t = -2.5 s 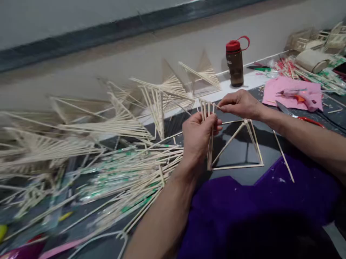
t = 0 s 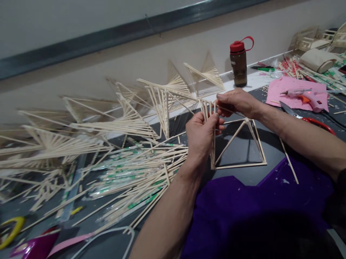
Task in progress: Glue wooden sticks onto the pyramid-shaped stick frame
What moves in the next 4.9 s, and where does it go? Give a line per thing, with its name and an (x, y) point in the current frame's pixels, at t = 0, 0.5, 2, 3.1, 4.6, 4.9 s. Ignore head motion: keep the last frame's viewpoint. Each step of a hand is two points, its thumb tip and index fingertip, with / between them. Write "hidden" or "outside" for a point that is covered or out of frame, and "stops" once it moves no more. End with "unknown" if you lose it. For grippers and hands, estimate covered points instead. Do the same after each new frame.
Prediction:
thin wooden stick: (214, 132) (214, 133) (215, 132) (217, 132) (223, 138) (223, 138)
left hand: (221, 112)/(219, 114) (221, 113)/(218, 115) (226, 115)/(222, 119) (223, 156)/(222, 156) (233, 157)/(230, 158) (233, 159)/(229, 160)
right hand: (213, 96)/(216, 108) (212, 101)/(221, 110) (210, 101)/(218, 110) (210, 101)/(216, 109) (211, 104)/(217, 110) (208, 104)/(216, 110)

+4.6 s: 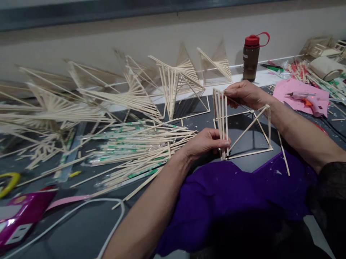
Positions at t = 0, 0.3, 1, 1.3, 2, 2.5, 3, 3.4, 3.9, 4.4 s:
right hand: (220, 92)/(226, 98) (218, 92)/(224, 98) (217, 86)/(224, 95) (219, 88)/(223, 97) (219, 88)/(224, 98) (223, 91)/(223, 98) (217, 90)/(224, 98) stops

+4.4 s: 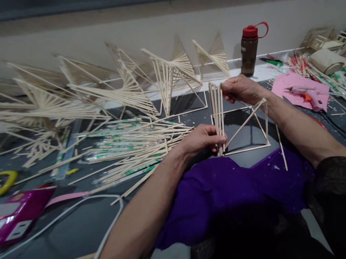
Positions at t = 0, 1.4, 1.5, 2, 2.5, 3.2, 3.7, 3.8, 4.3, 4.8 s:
pyramid-shaped wooden stick frame: (239, 122) (240, 122) (239, 122) (234, 125) stops
thin wooden stick: (223, 120) (223, 121) (223, 121) (216, 123) (214, 123) stops
left hand: (230, 141)/(225, 142) (230, 140)/(225, 141) (228, 140)/(224, 141) (218, 133)/(219, 128) (222, 104)/(217, 108) (222, 103)/(216, 108) stops
right hand: (214, 85)/(224, 92) (214, 86)/(220, 93) (214, 84)/(220, 93) (210, 88)/(216, 97) (208, 89)/(217, 101) (209, 91)/(218, 101) (209, 91)/(220, 102) stops

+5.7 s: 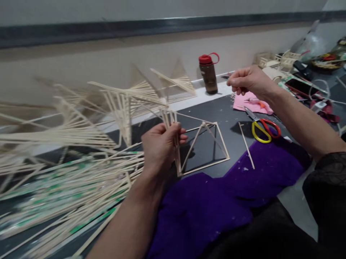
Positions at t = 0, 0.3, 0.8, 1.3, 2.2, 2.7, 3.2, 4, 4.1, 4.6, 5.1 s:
pink hot glue gun: (259, 104) (259, 104) (263, 102) (263, 82) (203, 89) (200, 93) stops
right hand: (227, 83)/(231, 85) (266, 103)/(271, 108) (267, 109)/(271, 108) (267, 89)/(265, 93) (203, 100)/(204, 98) (201, 105)/(199, 98) (201, 107)/(202, 101) (201, 104)/(203, 101) (203, 106)/(202, 102) (204, 105)/(201, 97) (199, 107)/(200, 100)

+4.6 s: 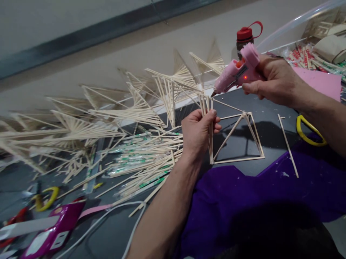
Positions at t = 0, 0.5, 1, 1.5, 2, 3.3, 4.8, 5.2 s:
pink hot glue gun: (240, 69) (239, 73) (240, 77) (242, 73) (252, 65) (319, 85) (317, 90) (317, 90)
right hand: (244, 89)/(243, 78) (237, 91)/(239, 82) (242, 93)/(245, 87) (242, 90)/(243, 82) (252, 82)/(258, 80) (316, 85)/(320, 94) (332, 97)/(333, 99) (335, 83)/(345, 84)

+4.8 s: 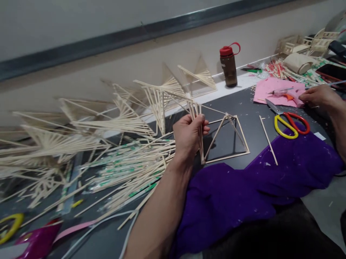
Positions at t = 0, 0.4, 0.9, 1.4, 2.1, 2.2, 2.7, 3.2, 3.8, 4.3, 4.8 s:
left hand: (206, 115)/(202, 118) (206, 116)/(202, 119) (204, 115)/(201, 120) (204, 115)/(199, 122) (204, 115)/(199, 122) (203, 115)/(199, 121) (202, 115)/(199, 121) (202, 115)/(199, 121) (205, 114)/(201, 121) (203, 125)/(203, 127) (206, 150)/(206, 146)
right hand: (299, 99)/(301, 101) (299, 88)/(307, 89) (208, 109)/(203, 112) (204, 110)/(201, 113) (204, 110)/(202, 113) stops

